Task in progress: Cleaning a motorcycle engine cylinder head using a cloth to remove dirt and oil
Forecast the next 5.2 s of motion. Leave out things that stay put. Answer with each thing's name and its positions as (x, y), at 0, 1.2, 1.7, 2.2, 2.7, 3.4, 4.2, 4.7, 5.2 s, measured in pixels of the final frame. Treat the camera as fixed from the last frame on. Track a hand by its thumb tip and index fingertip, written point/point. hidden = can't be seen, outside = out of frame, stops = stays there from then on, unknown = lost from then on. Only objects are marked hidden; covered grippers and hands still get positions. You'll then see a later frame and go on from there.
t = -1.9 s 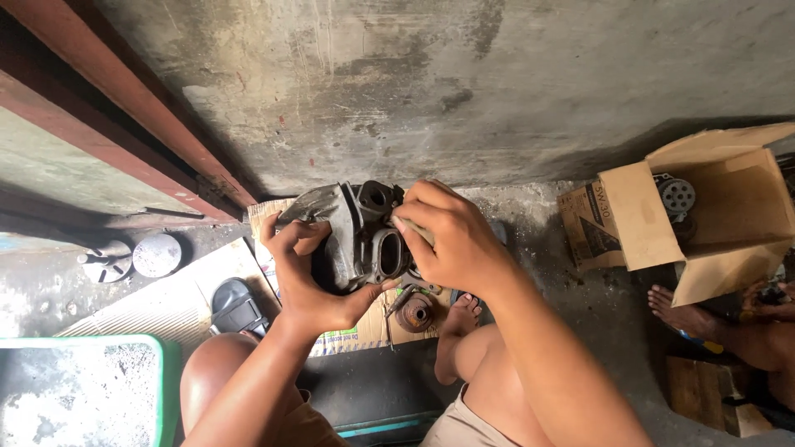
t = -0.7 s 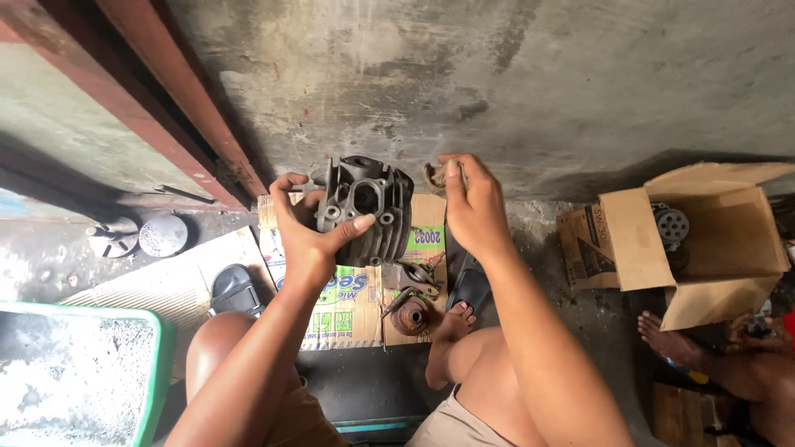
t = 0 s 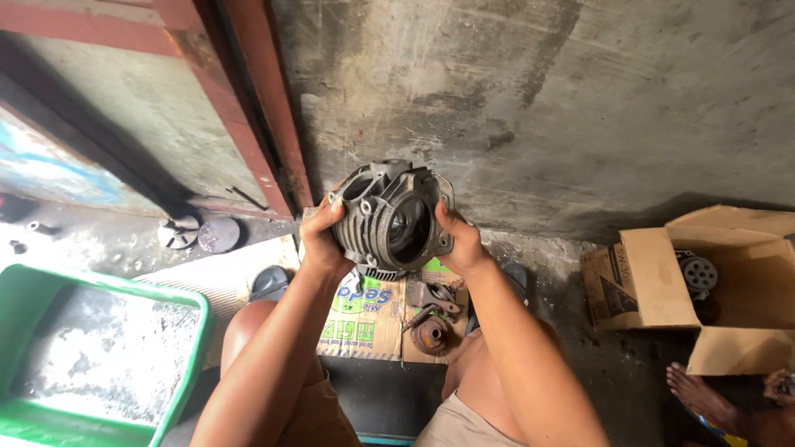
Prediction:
grey metal cylinder head: (388, 217) (398, 193) (389, 160) (354, 160) (360, 167) (359, 174) (350, 171) (355, 173) (360, 174)
small dirty brown cloth: hidden hidden (437, 186) (372, 204) (378, 206) (399, 194) (378, 199) (385, 200) (384, 195)
left hand: (349, 201)/(367, 171) (344, 167)/(341, 175) (324, 163)/(365, 161) (291, 178)/(324, 152) (291, 178)/(315, 144) (292, 185)/(331, 150) (279, 178)/(315, 139) (298, 175)/(313, 142) (300, 179)/(318, 152)
right hand: (443, 205)/(416, 196) (420, 203)/(439, 183) (410, 192)/(432, 175) (333, 221)/(374, 198) (388, 206)/(381, 190) (391, 195)/(395, 192) (377, 212)/(365, 195) (375, 206)/(373, 184) (372, 208)/(373, 180)

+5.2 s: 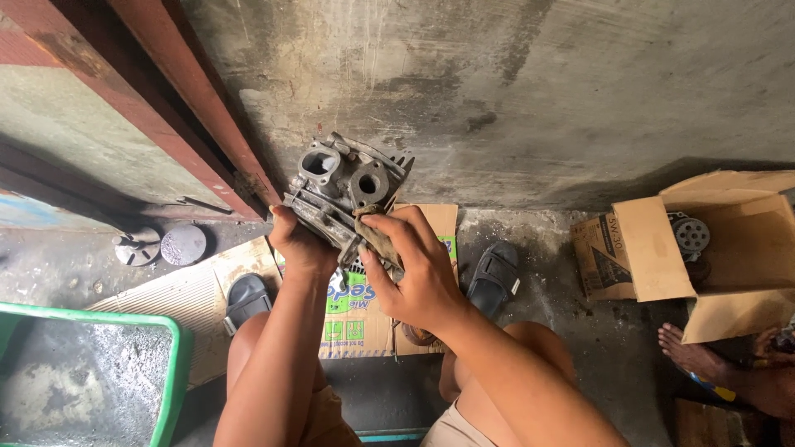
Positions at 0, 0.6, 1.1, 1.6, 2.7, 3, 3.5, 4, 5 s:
grey metal cylinder head: (344, 195) (335, 189) (319, 187) (302, 185) (326, 190) (326, 185) (349, 194) (356, 198) (359, 198)
small dirty brown cloth: (376, 235) (365, 224) (469, 172) (467, 174) (458, 185) (460, 187) (433, 195) (437, 193) (439, 193)
left hand: (278, 205)/(296, 171) (260, 193)/(311, 158) (231, 198)/(288, 157) (218, 201)/(265, 157) (251, 192)/(288, 164) (253, 192)/(288, 163) (285, 193)/(322, 164) (283, 180)/(330, 166) (283, 174)/(336, 155)
right hand: (364, 250)/(363, 219) (365, 244)/(372, 195) (448, 144)/(474, 130) (428, 156)/(507, 105) (414, 173)/(490, 113) (419, 169)/(481, 114) (412, 175)/(408, 153) (419, 170)/(412, 163) (422, 168)/(415, 156)

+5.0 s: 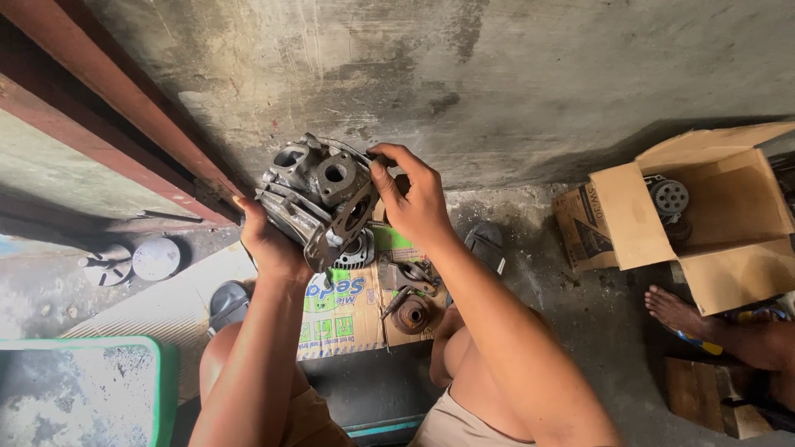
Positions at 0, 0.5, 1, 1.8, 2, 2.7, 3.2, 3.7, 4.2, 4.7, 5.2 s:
grey metal cylinder head: (318, 199) (311, 191) (306, 191) (306, 188) (306, 188) (317, 192) (316, 195) (321, 194) (315, 198) (316, 200) (311, 204)
small dirty brown cloth: (401, 185) (393, 194) (446, 153) hidden hidden (419, 178) (366, 220) (382, 204) (380, 213) (382, 205) (366, 223)
left hand: (231, 182)/(291, 155) (224, 186)/(277, 163) (224, 192)/(272, 170) (222, 184)/(270, 162) (223, 188)/(272, 166) (238, 188)/(281, 162) (250, 195)/(287, 166) (251, 189)/(292, 168) (242, 203)/(287, 174) (235, 206)/(280, 172) (236, 220)/(275, 180)
right hand: (380, 161)/(372, 149) (381, 194)/(392, 167) (417, 126)/(495, 96) (401, 186)/(463, 93) (399, 188)/(458, 95) (395, 165)/(414, 166) (351, 215)/(345, 202) (388, 201)/(361, 208) (368, 213)/(350, 223) (393, 205)/(390, 196) (380, 211)/(363, 200)

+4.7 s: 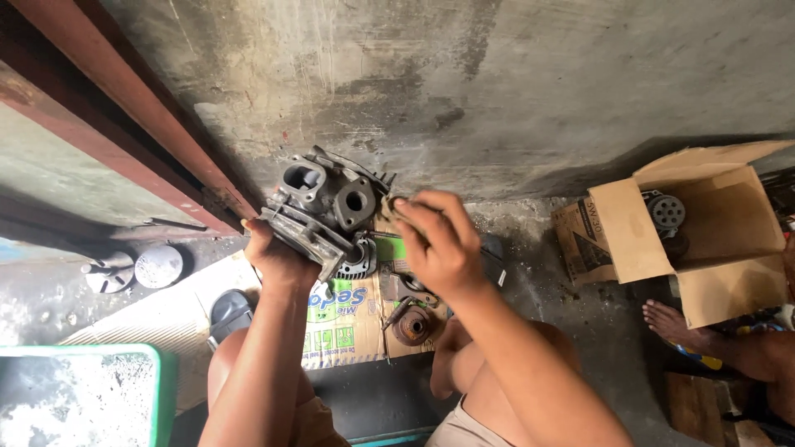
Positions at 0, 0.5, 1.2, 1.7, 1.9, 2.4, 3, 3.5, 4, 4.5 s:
grey metal cylinder head: (324, 209) (319, 212) (315, 208) (312, 214) (314, 211) (313, 212) (333, 215) (337, 221) (336, 211) (336, 214)
small dirty brown cloth: (390, 214) (375, 231) (352, 236) (349, 248) (357, 239) (395, 202) (384, 211) (388, 223) (401, 224) (414, 225)
left hand: (246, 212)/(289, 180) (246, 226)/(285, 188) (236, 224)/(274, 184) (228, 224)/(273, 181) (227, 221)/(273, 180) (230, 220)/(280, 175) (263, 225)/(302, 170) (272, 227)/(309, 174) (260, 202)/(293, 183) (262, 216)/(299, 177)
right hand: (401, 214)/(398, 205) (389, 219)/(373, 209) (352, 257)/(344, 244) (352, 265)/(337, 262) (365, 251)/(353, 246) (399, 213)/(391, 202) (378, 224)/(368, 215) (380, 227)/(374, 232) (445, 157)/(483, 109) (380, 266)/(380, 171)

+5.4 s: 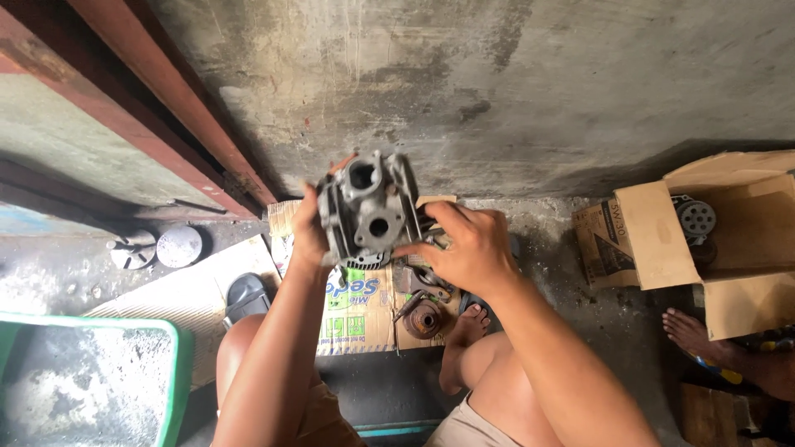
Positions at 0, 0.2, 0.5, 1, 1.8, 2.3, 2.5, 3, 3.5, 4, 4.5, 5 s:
grey metal cylinder head: (368, 209) (382, 193) (383, 197) (376, 200) (352, 214) (352, 209) (355, 209) (341, 195) (348, 199) (356, 216) stops
small dirty brown cloth: hidden hidden hidden hidden hidden (415, 228) (369, 223) (343, 248) (346, 234) (376, 202) (377, 237) (388, 209)
left hand: (313, 178)/(358, 158) (322, 168)/(361, 167) (349, 184)/(366, 175) (328, 181)/(344, 189) (299, 177)/(312, 203) (299, 180)/(312, 201) (312, 184)/(319, 207) (281, 174)/(300, 203) (290, 181)/(303, 210) (342, 190)/(334, 208) (365, 214)/(329, 211) (373, 220)/(330, 210)
right hand: (391, 243)/(419, 220) (401, 233)/(422, 206) (399, 236)/(419, 205) (398, 236)/(397, 217) (385, 244)/(362, 240) (413, 247)/(418, 228) (371, 231)/(361, 215) (351, 257)/(331, 257) (361, 237)/(344, 229) (389, 201)/(378, 196) (387, 222)/(380, 226) (393, 218)/(389, 221)

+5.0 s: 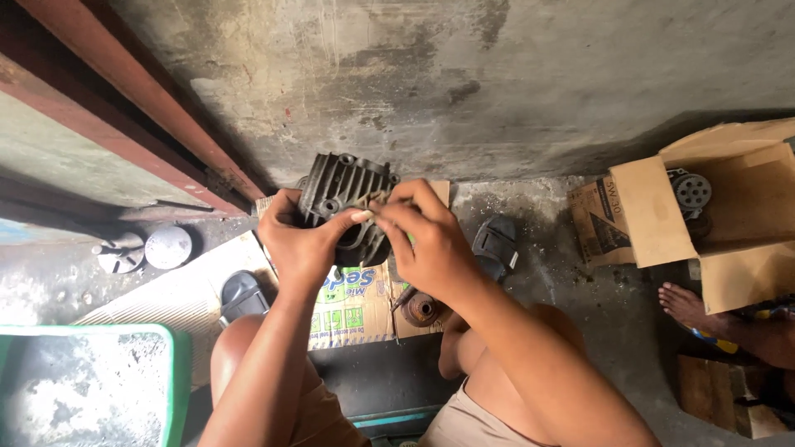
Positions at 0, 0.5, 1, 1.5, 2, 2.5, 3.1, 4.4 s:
grey metal cylinder head: (347, 206) (345, 210) (339, 203) (341, 205) (336, 204) (336, 201) (330, 199) (346, 208)
small dirty brown cloth: (375, 204) (377, 189) (367, 199) (365, 200) (363, 197) (380, 173) (375, 177) (392, 169)
left hand: (362, 215)/(316, 206) (364, 217)/(316, 207) (355, 213)/(306, 203) (359, 214)/(310, 204) (351, 210)/(302, 202) (350, 211)/(301, 205) (341, 203)/(297, 203) (354, 219)/(310, 208)
right hand: (381, 212)/(377, 216) (393, 201)/(378, 197) (389, 210)/(371, 212) (388, 213)/(374, 218) (385, 212)/(371, 220) (392, 203)/(373, 200) (380, 213)/(367, 207) (412, 183)/(396, 183)

